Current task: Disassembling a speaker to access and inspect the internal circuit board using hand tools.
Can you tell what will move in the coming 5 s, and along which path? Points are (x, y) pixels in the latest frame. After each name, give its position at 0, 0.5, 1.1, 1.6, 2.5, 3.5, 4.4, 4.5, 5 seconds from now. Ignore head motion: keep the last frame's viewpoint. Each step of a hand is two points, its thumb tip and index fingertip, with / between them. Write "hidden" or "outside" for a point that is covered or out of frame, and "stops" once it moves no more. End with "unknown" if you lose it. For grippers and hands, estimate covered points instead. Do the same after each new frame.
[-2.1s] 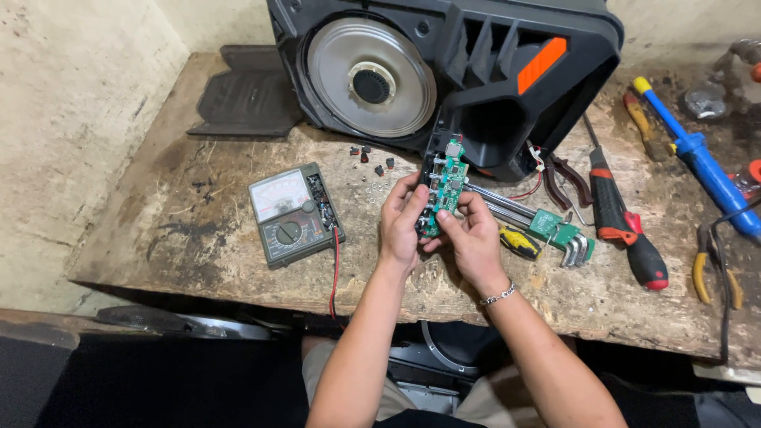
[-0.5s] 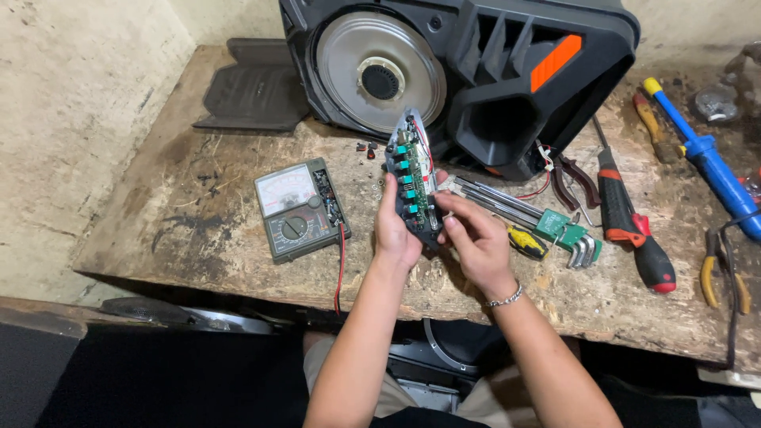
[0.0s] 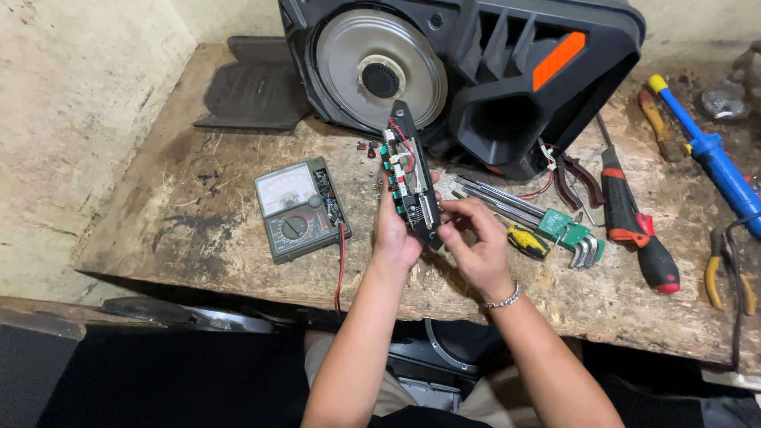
green circuit board: (398, 176) (395, 180) (394, 175) (380, 178) (392, 183) (398, 186) (381, 175) stops
black plastic control panel: (416, 176) (415, 169) (416, 166) (393, 161) (402, 162) (401, 165) (389, 160) stops
yellow and black screwdriver: (524, 240) (524, 240) (524, 240) (523, 238) (487, 240) (486, 227) (453, 209) (449, 203) (431, 214)
left hand: (379, 169)/(431, 169) (384, 180)/(418, 160) (432, 182)/(412, 188) (425, 191)/(404, 190) (443, 202)/(411, 171) (444, 198)/(403, 168) (414, 199)/(392, 189) (413, 197)/(389, 186) (425, 186)/(400, 175)
right hand: (437, 224)/(441, 204) (450, 214)/(449, 199) (465, 201)/(478, 177) (521, 248)/(532, 235) (485, 251)/(490, 227) (489, 234)/(478, 220) (439, 230)/(463, 184) (458, 213)/(475, 202) (434, 233)/(434, 231)

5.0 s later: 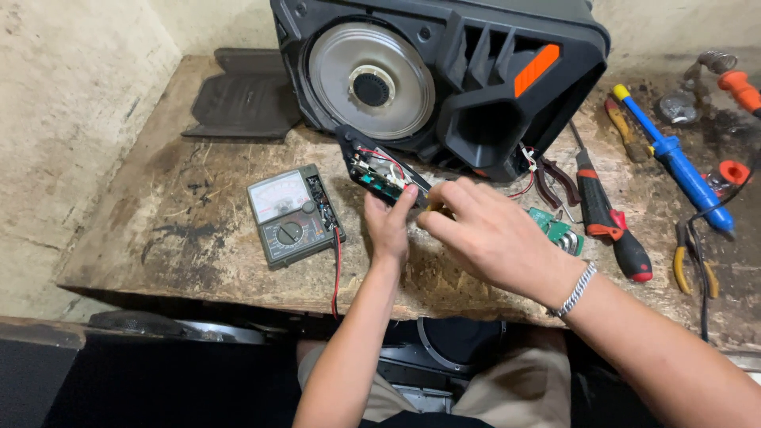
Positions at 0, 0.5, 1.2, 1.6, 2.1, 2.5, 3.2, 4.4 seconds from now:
green circuit board: (378, 180) (378, 180) (379, 180) (383, 183) (375, 177) (374, 177) (364, 177) (430, 190)
black plastic control panel: (383, 163) (383, 164) (385, 165) (386, 163) (380, 163) (380, 163) (378, 166) (436, 202)
yellow and black screwdriver: (435, 206) (442, 197) (443, 192) (445, 196) (445, 197) (449, 197) (472, 207) (526, 239)
left hand: (419, 188)/(393, 178) (410, 196)/(386, 187) (410, 196)/(386, 188) (419, 192)/(384, 175) (407, 192)/(376, 178) (409, 186)/(382, 173) (390, 187)/(374, 175) (423, 190)/(424, 209)
right hand: (435, 227)/(435, 225) (438, 202)/(450, 162) (446, 201)/(456, 187) (452, 211)/(452, 185) (444, 212)/(446, 186) (442, 216)/(451, 184) (473, 220)/(469, 208) (527, 238)/(539, 228)

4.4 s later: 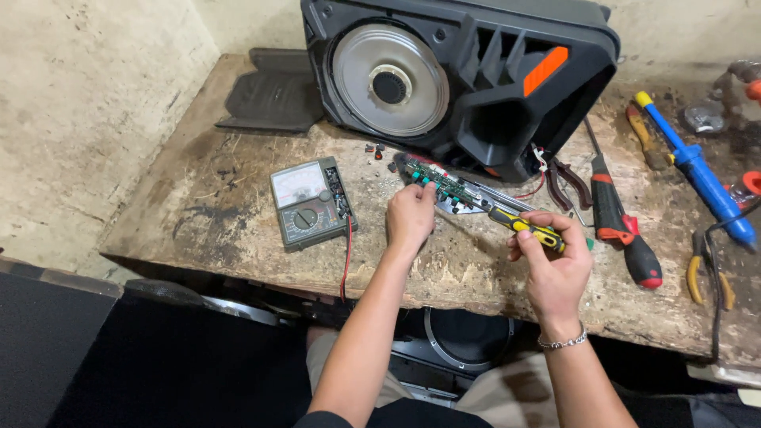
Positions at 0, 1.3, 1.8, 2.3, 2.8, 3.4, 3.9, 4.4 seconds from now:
green circuit board: (438, 183) (436, 184) (436, 184) (431, 184) (407, 162) (405, 164) (408, 165) (423, 172)
black plastic control panel: (442, 194) (436, 191) (436, 191) (424, 196) (409, 158) (401, 160) (401, 156) (411, 162)
yellow and black screwdriver: (521, 227) (530, 223) (469, 205) (469, 192) (513, 236) (482, 239) (488, 232) (474, 231)
left hand: (432, 184)/(433, 202) (398, 185)/(384, 163) (408, 213)/(406, 207) (435, 222)/(403, 210) (375, 150)/(431, 139) (375, 153)/(425, 143) (375, 149)/(422, 139) (391, 159)/(417, 160)
right hand: (526, 230)/(538, 221) (525, 227)/(540, 223) (467, 235)/(456, 212) (453, 200)/(467, 197) (503, 249)/(525, 226) (472, 240)/(477, 225) (478, 235)/(483, 220) (463, 247)/(465, 213)

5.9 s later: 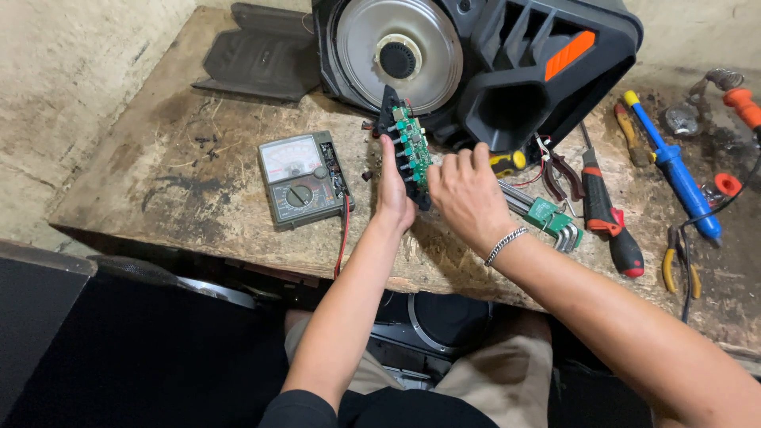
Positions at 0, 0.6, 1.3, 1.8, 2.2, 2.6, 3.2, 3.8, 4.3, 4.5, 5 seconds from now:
green circuit board: (410, 147) (408, 145) (451, 166) (439, 182) (442, 186) (445, 180) (466, 173) (401, 128) (418, 134) (422, 141) (431, 151)
black plastic control panel: (398, 149) (399, 147) (457, 185) (473, 199) (473, 199) (473, 199) (473, 199) (452, 169) (463, 163) (465, 159) (475, 163)
yellow and black screwdriver: (504, 163) (510, 185) hidden hidden hidden (532, 235) stops
left hand: (376, 146)/(403, 148) (380, 130)/(411, 135) (446, 172)/(431, 179) (443, 185)/(449, 176) (427, 173)/(427, 173) (397, 165)/(394, 151) (486, 198)/(472, 136) (396, 132)/(407, 135) (406, 134)/(416, 148) (404, 139)/(421, 144) (437, 153)/(437, 144)
right hand: (445, 182)/(452, 179) (446, 187)/(445, 186) (474, 194)/(473, 189) (464, 200)/(461, 191) (464, 202)/(461, 196) (484, 194)/(480, 170) (499, 168)/(501, 157) (439, 213)/(457, 183) (466, 182)/(470, 169) (441, 156)/(443, 139) (475, 146)/(469, 134)

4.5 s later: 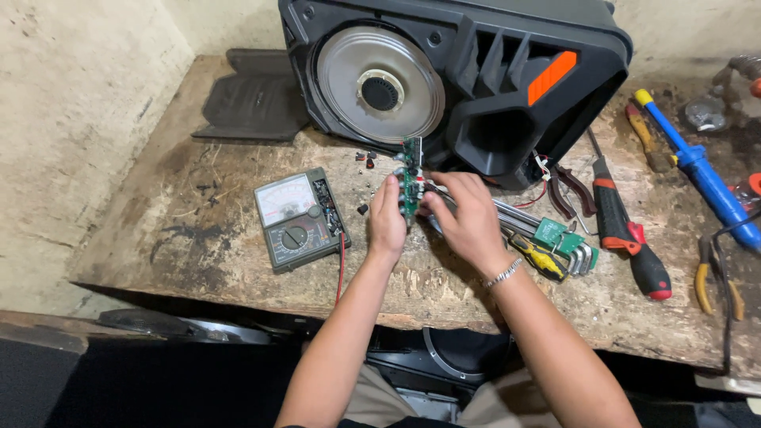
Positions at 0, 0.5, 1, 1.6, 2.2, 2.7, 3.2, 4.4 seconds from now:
green circuit board: (410, 177) (420, 188) (443, 181) (447, 185) (446, 186) (440, 189) stops
left hand: (391, 178)/(411, 180) (425, 190)/(427, 179) (434, 190)/(433, 161) (447, 202)/(439, 166) (451, 206)/(440, 167) (455, 204)/(429, 170) (452, 203)/(428, 172) (448, 208)/(419, 165)
right hand: (428, 195)/(428, 177) (460, 184)/(454, 171) (459, 186)/(460, 170) (463, 185)/(470, 172) (464, 186)/(470, 173) (474, 184)/(476, 165) (465, 184)/(468, 171) (452, 193)/(464, 161)

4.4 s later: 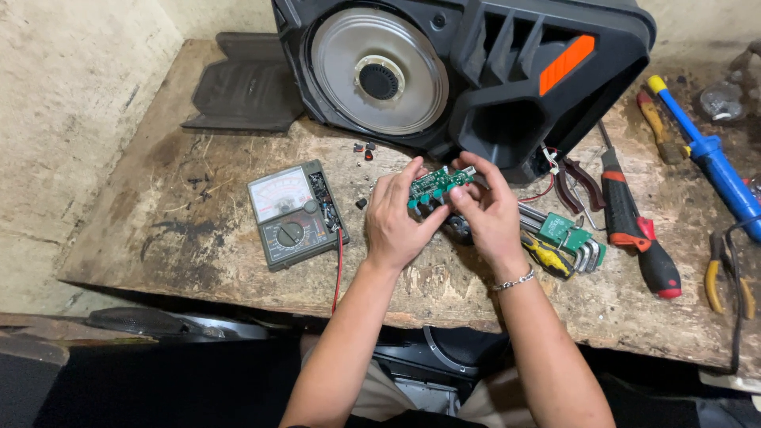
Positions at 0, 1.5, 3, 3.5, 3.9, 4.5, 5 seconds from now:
green circuit board: (440, 185) (449, 186) (411, 167) (418, 166) (455, 187) (453, 236) (456, 231)
left hand: (450, 206)/(420, 160) (443, 206)/(426, 164) (401, 180)/(409, 176) (409, 180)/(415, 174) (425, 195)/(430, 182) (433, 249)/(426, 214) (435, 240)/(420, 207)
right hand: (454, 189)/(467, 154) (483, 172)/(479, 168) (442, 196)/(446, 168) (433, 204)/(437, 172) (560, 174)/(545, 157) outside/(740, 122) outside

